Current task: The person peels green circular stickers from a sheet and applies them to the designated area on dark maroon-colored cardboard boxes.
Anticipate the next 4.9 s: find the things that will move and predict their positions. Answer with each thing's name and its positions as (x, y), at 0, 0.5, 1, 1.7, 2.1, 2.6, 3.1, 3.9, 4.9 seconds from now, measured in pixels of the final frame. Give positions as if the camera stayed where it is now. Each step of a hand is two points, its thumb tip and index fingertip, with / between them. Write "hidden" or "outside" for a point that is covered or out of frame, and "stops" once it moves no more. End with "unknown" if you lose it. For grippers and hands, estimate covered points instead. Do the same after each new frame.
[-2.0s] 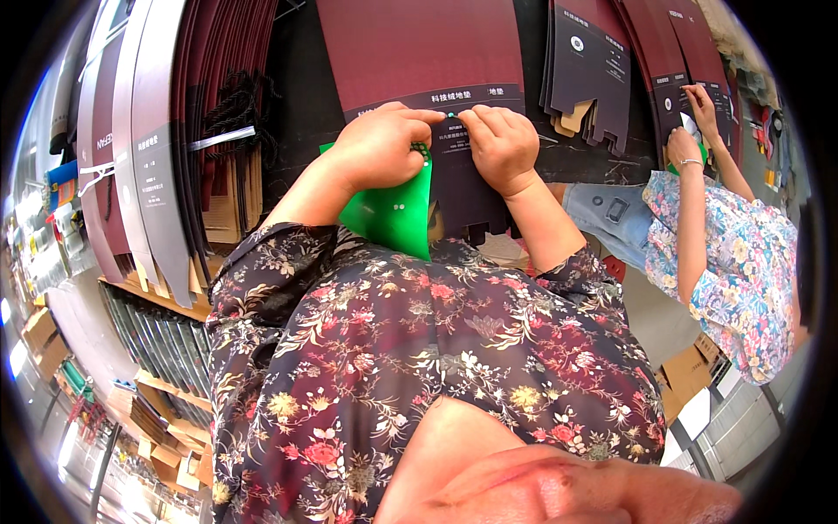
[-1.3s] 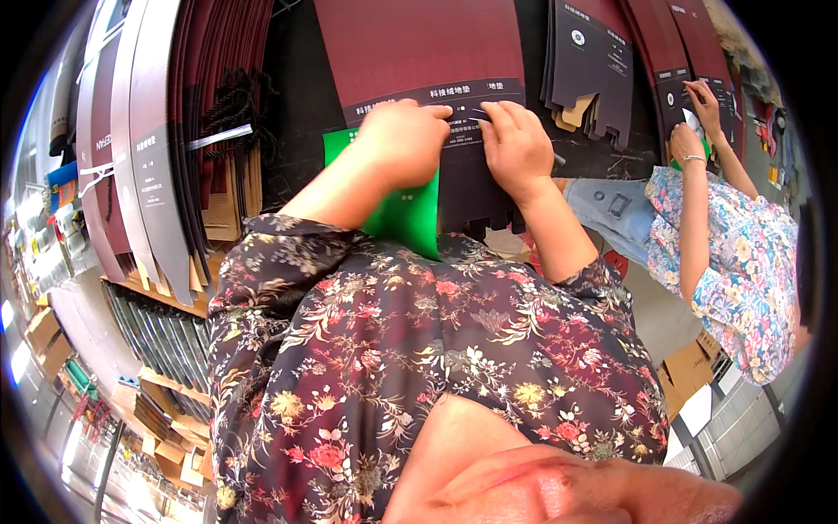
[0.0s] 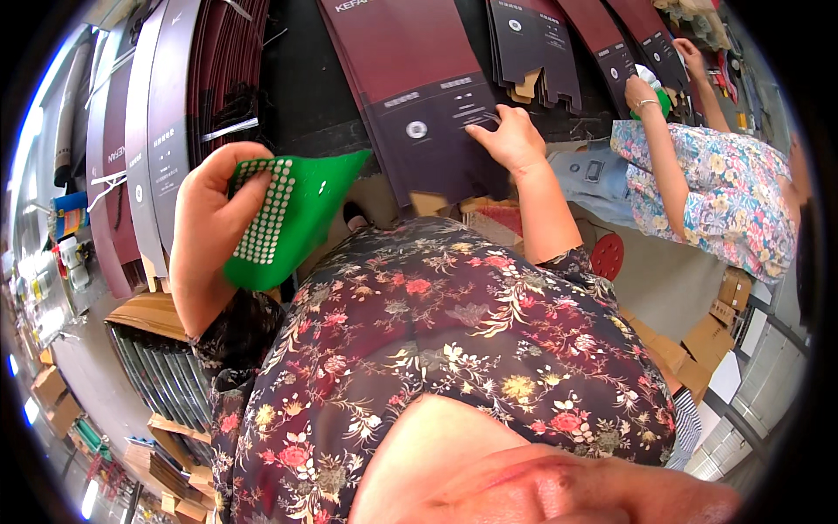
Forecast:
green sticker sheet: (291, 212) (358, 179) (368, 187) (379, 181) (377, 184) (376, 178) (379, 180) (378, 177) (366, 222)
metal tweezers: (477, 122) (440, 124) (368, 132) (368, 139) (369, 140) (370, 134) (372, 134) (370, 132) (451, 126)
flat maroon cardboard box: (403, 46) (381, 51) stops
left hand: (265, 173)/(270, 160) (330, 137)/(335, 131) (335, 155)/(327, 132) (347, 156)/(332, 142) (346, 155)/(328, 137) (349, 150)/(334, 136) (351, 153)/(336, 136) (350, 151)/(338, 134) (386, 171)/(393, 165)
right hand: (472, 129)/(502, 108) (393, 137)/(377, 89) (377, 146)/(375, 126) (383, 143)/(379, 129) (384, 145)/(376, 128) (384, 139)/(380, 126) (386, 140)/(382, 127) (384, 136)/(383, 126) (459, 127)/(459, 124)

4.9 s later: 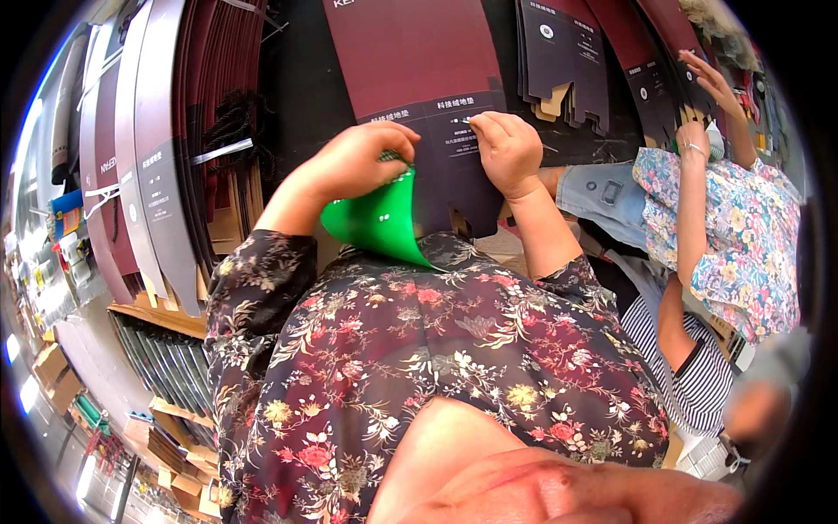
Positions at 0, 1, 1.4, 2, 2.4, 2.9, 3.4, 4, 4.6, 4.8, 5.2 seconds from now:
green sticker sheet: (377, 217) (407, 223) (413, 227) (384, 227) (332, 284) (339, 263) (362, 249) (375, 216) (351, 158) (367, 154) (371, 166)
metal tweezers: (467, 122) (456, 132) (476, 129) (408, 103) (352, 87) hidden hidden hidden hidden hidden (451, 76)
flat maroon cardboard box: (155, 92) (155, 92) (155, 92) (155, 92) (181, 70) (230, 5) outside (447, 7) (416, 26) stops
left hand: (400, 168)/(407, 160) (430, 169)/(435, 166) (426, 169)/(430, 163) (381, 171)/(383, 162) (317, 277)/(313, 274) (306, 276)/(305, 273) (295, 263)/(291, 250) (301, 190)/(313, 156) (356, 102)/(356, 74) (361, 98)/(360, 72) (365, 124)/(366, 98)
right hand: (475, 124)/(476, 121) (467, 141)/(461, 127) (480, 131)/(482, 117) (459, 86)/(468, 72) (241, 72)/(269, 69) (240, 59)/(259, 51) outside (473, 37)/(471, 30) (427, 74)/(408, 50) (414, 113)/(394, 82) (425, 100)/(428, 56)

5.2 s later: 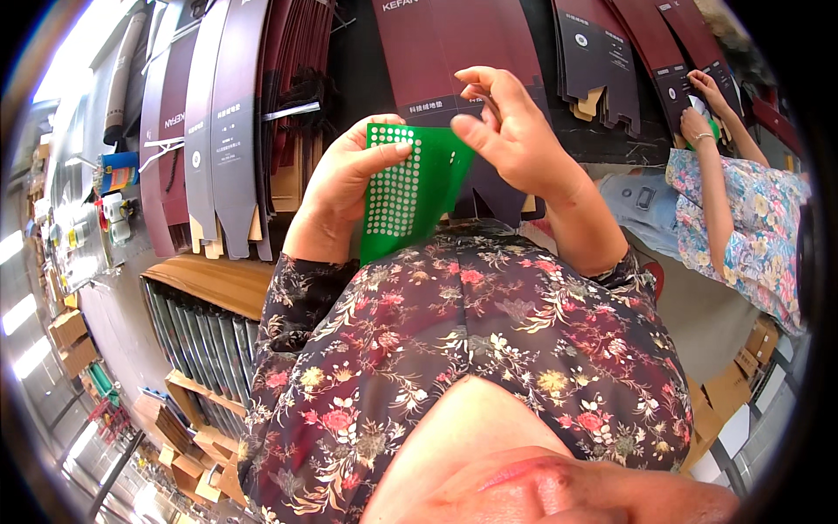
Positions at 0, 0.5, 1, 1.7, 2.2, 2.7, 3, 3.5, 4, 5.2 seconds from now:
metal tweezers: (482, 100) (437, 147) (439, 143) (437, 143) (436, 142) (435, 143) (433, 143) (431, 141) (434, 145) (437, 149)
right hand: (459, 122)/(461, 81) (450, 152)/(441, 127) (457, 147)/(446, 133) (457, 148)/(443, 132) (455, 144)/(444, 131) (459, 149)/(442, 132) (459, 150)/(442, 130) (456, 148)/(443, 133) (452, 147)/(443, 131) (446, 152)/(442, 129)

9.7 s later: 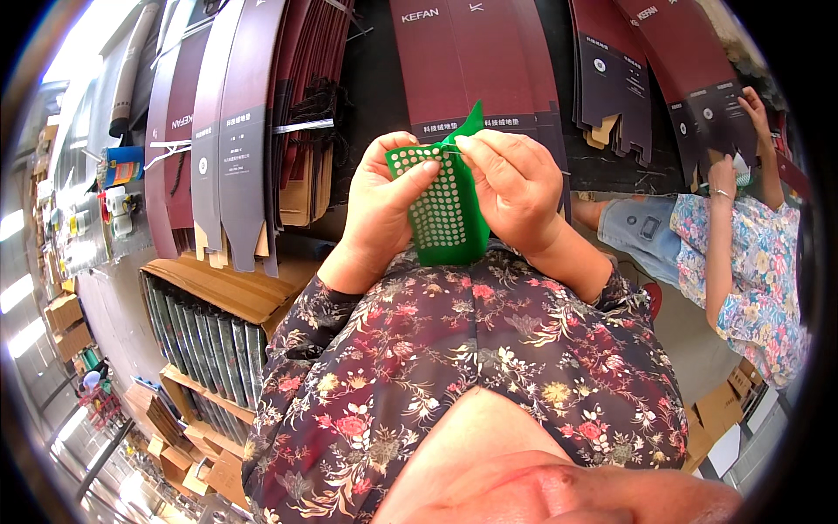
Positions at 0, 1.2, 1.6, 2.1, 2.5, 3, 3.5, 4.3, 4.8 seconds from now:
green sticker sheet: (444, 202) (404, 227) (417, 223) (422, 228) stops
metal tweezers: (454, 149) (503, 144) (496, 141) (492, 143) (494, 145) (494, 146) (495, 148) stops
left hand: (429, 165)/(413, 139) (395, 187)/(407, 190) (446, 174)/(449, 178) (450, 180)/(450, 183) (455, 178)/(458, 182) stops
right hand: (470, 160)/(464, 143) (513, 146)/(511, 138) (502, 145)/(500, 137) stops

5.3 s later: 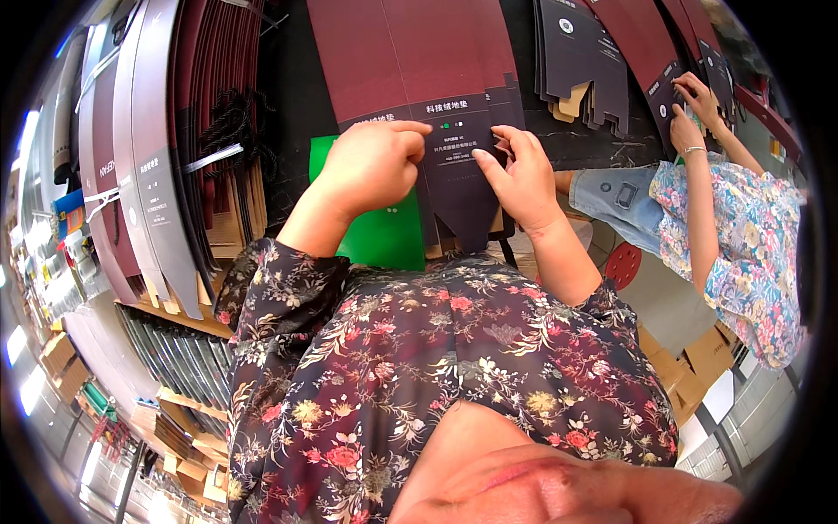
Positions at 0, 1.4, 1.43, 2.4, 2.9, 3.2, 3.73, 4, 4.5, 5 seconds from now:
green sticker sheet: (382, 223) (323, 213) (328, 219) (301, 184) (413, 194) (402, 197) (408, 204) (410, 208) stops
metal tweezers: (503, 145) hidden hidden (477, 134) (465, 132) (455, 140) (437, 156) (442, 159) (441, 161) (449, 158)
flat maroon cardboard box: (152, 105) (386, 34) (413, 37) (436, 26) (456, 59) stops
left hand: (405, 158)/(409, 159) (284, 184)/(293, 179) (280, 181)/(290, 176) (240, 167)/(246, 145) (369, 141)/(369, 107) (375, 140)/(379, 116) (387, 152)/(383, 128) (403, 157)/(397, 127) (411, 159)/(405, 128) (420, 159)/(414, 122)
right hand: (479, 154)/(495, 132) (399, 225)/(386, 134) (422, 206)/(408, 116) (465, 139)/(492, 105) (438, 143)/(423, 98) (426, 142)/(405, 98) (442, 165)/(430, 131) (452, 163)/(445, 143) (454, 167)/(449, 152) (459, 163)/(457, 151)

